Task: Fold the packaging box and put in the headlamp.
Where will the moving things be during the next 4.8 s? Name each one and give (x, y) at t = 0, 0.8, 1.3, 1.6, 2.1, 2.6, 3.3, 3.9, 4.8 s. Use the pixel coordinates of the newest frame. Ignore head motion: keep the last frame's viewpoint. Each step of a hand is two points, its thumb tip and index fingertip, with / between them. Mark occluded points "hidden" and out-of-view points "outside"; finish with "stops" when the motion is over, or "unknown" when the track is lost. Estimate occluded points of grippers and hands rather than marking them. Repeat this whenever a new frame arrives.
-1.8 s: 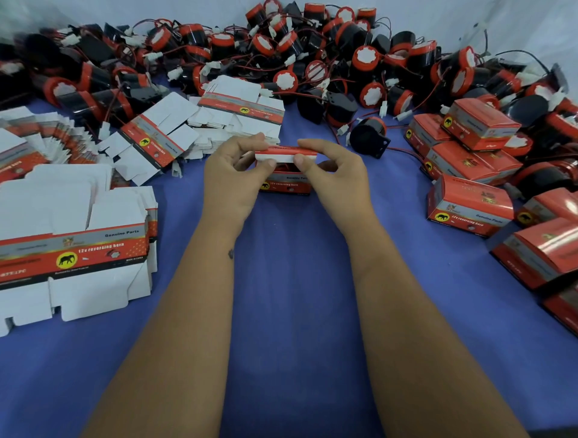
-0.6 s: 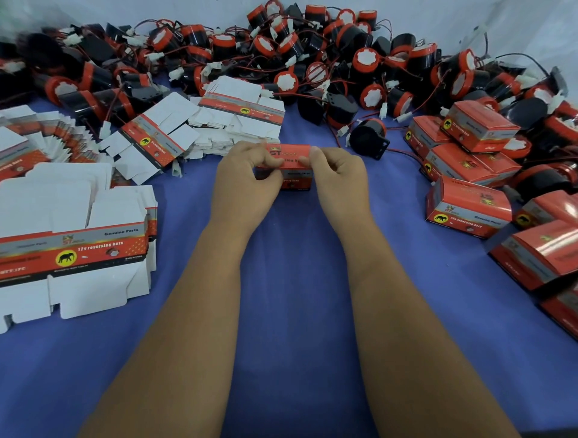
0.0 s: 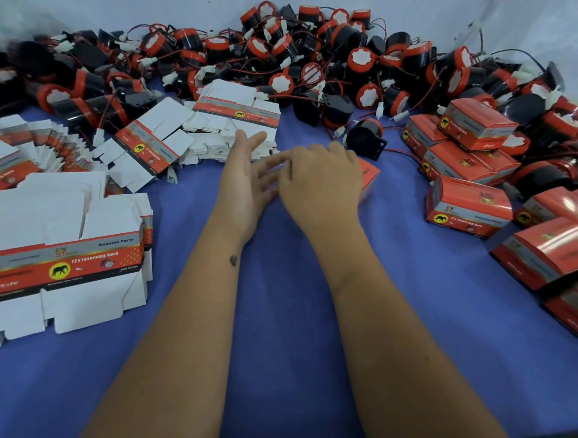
red packaging box: (363, 177) (415, 187) stops
red packaging box: (144, 146) (140, 140) (148, 123) (193, 76) (233, 99) (255, 134) (292, 140) (262, 140) (279, 169)
left hand: (239, 131)/(270, 134) (212, 179)/(222, 154) (202, 164)/(173, 132) (193, 141)/(197, 105) (190, 143)/(166, 117) (244, 139)/(213, 106) (310, 166)/(272, 109) (234, 122)/(236, 110) (233, 117)/(268, 128)
right hand: (291, 156)/(296, 166) (281, 186)/(277, 172) (284, 185)/(279, 173) (285, 173)/(291, 137) (273, 178)/(301, 111) (282, 163)/(297, 173) (310, 148)/(304, 157) (293, 149)/(284, 129) (278, 152)/(288, 141)

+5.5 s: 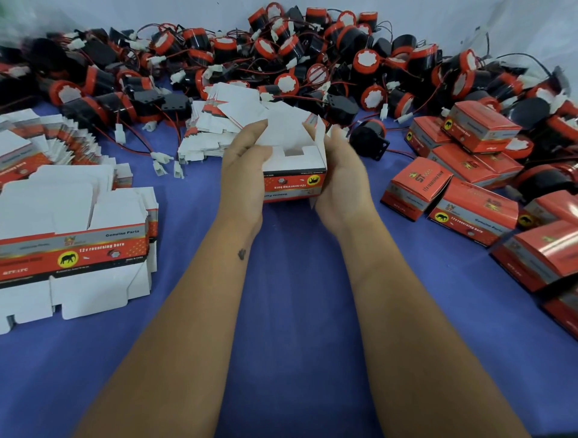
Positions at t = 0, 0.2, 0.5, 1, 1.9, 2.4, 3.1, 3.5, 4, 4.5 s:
red packaging box: (293, 164) (294, 167) (289, 172) (290, 173) (297, 142) (280, 161) (273, 162) (273, 163) (269, 164) (270, 168)
red and black wired headlamp: (368, 138) (368, 138) (368, 138) (368, 138) (368, 138) (368, 138) (361, 134) (338, 152) (320, 132) (269, 155)
left hand: (264, 150)/(267, 120) (268, 153)/(274, 121) (265, 145)/(286, 145) (273, 160)/(283, 134) (285, 138)/(245, 106) (274, 153)/(265, 127) (252, 152)/(249, 143) (250, 146)/(240, 139) (237, 139)/(242, 144) (244, 130)/(260, 140)
right hand: (329, 129)/(299, 127) (306, 147)/(299, 130) (309, 154)/(300, 149) (300, 166)/(296, 140) (324, 150)/(324, 126) (308, 158)/(303, 130) (346, 138)/(378, 118) (333, 165)/(341, 140) (303, 148)/(336, 116) (261, 174)/(270, 140)

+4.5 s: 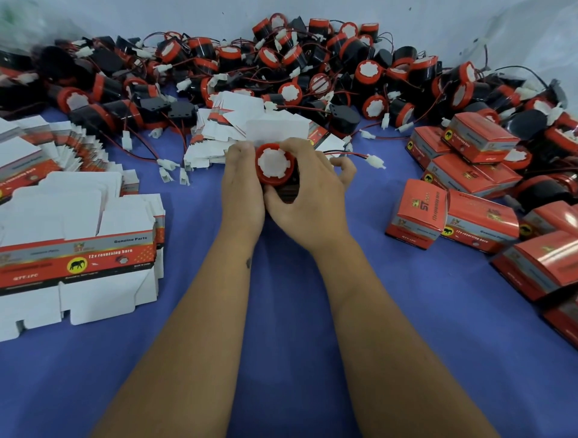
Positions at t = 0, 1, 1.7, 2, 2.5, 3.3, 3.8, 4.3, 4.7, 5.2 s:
red packaging box: (275, 176) (281, 180) (283, 181) (286, 177) (290, 180) stops
red and black wired headlamp: (275, 165) (270, 177) (269, 177) (272, 175) (275, 176) (282, 177) stops
left hand: (251, 140)/(265, 148) (243, 144)/(258, 142) (273, 173)/(270, 141) (278, 175)/(269, 143) (282, 173)/(277, 139) (291, 178)/(286, 141) (287, 173)/(274, 143) (287, 172)/(274, 146) (290, 171)/(277, 149) (290, 172)/(279, 151)
right hand: (267, 182)/(276, 149) (326, 156)/(329, 188) (305, 153)/(298, 152) (336, 142)/(306, 141) (305, 153)/(299, 143) (307, 149)/(304, 139) (309, 166)/(308, 151) (321, 157)/(317, 138) (319, 160)/(314, 137) (321, 160)/(318, 155)

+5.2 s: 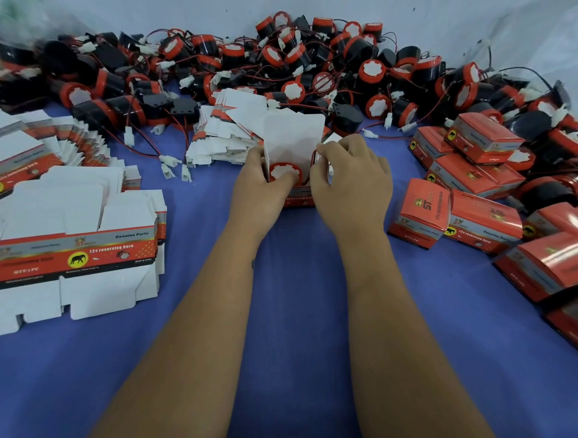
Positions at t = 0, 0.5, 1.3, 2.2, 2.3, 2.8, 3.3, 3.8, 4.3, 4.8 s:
red packaging box: (294, 176) (293, 179) (294, 178) (292, 181) (290, 181) (287, 183) (289, 179) (294, 177) (351, 169) (405, 161)
left hand: (293, 170)/(281, 148) (286, 156)/(283, 144) (273, 155)/(291, 149) (272, 171)/(289, 150) (275, 171)/(289, 151) (279, 172)/(294, 154) (277, 176)/(293, 159) (278, 189)/(296, 159) (284, 160)/(305, 162) (261, 174)/(280, 164)
right hand: (324, 158)/(321, 153) (318, 165)/(301, 160) (313, 174)/(309, 151) (298, 179)/(300, 159) (295, 182)/(298, 157) (298, 172)/(300, 153) (302, 173)/(305, 180) (311, 169)/(313, 187) (331, 157)/(322, 142) (361, 174)/(374, 174)

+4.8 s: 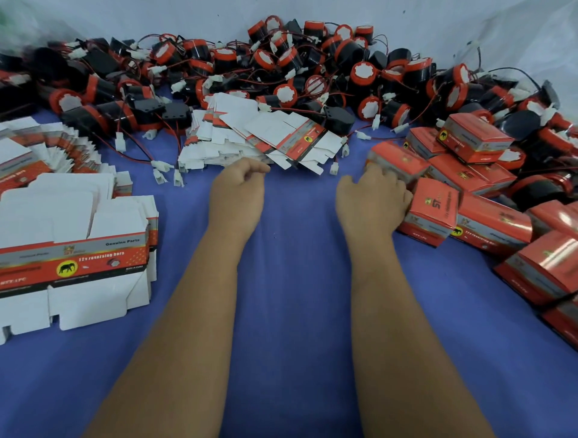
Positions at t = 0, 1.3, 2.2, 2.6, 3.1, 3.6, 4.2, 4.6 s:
red packaging box: (298, 140) (203, 130) (282, 162) (294, 160) (279, 149) (281, 160) (235, 187) (237, 185)
left hand: (254, 178)/(273, 168) (209, 156)/(206, 140) (277, 175)/(289, 154) (272, 178)/(277, 176) (301, 182)/(271, 136) (267, 150)/(260, 121) (181, 148)/(207, 168) (178, 145)/(202, 160)
right hand: (354, 176)/(367, 176) (201, 165)/(201, 172) (314, 176)/(299, 151) (311, 162)/(332, 139) (303, 174)/(295, 157) (306, 171)/(304, 157) (269, 218)/(245, 160) (257, 211)/(245, 157)

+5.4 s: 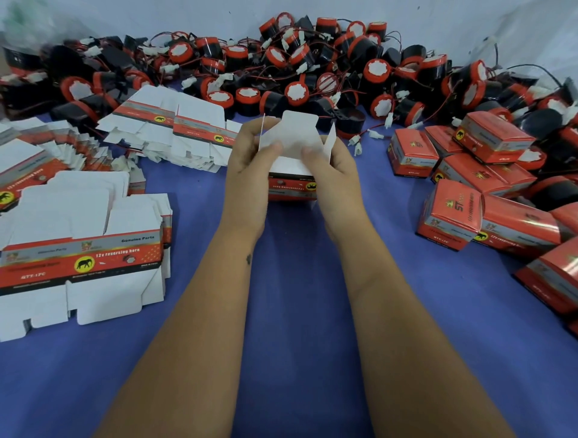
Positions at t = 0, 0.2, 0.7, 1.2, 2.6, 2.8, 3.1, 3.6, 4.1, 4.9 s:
red packaging box: (294, 163) (292, 164) (295, 166) (293, 171) (258, 141) (258, 141) (262, 143) (239, 133) (246, 138) (268, 149)
red and black wired headlamp: (320, 110) (320, 110) (320, 110) (320, 110) (320, 110) (320, 110) (319, 116) (317, 142) (314, 135) (332, 154)
left hand: (277, 142)/(282, 126) (260, 128)/(284, 120) (279, 157)/(278, 124) (276, 159)/(285, 140) (276, 156)/(242, 144) (277, 156)/(239, 143) (279, 157)/(241, 141) (259, 146)/(223, 142) (266, 148)/(230, 144) (288, 170)/(250, 154)
right hand: (303, 154)/(298, 147) (305, 158)/(298, 146) (326, 139)/(296, 137) (306, 154)/(295, 140) (328, 174)/(340, 149) (330, 175)/(347, 160) (341, 163)/(348, 155) (379, 158)/(383, 165) (308, 145)/(325, 105) (305, 160)/(339, 136)

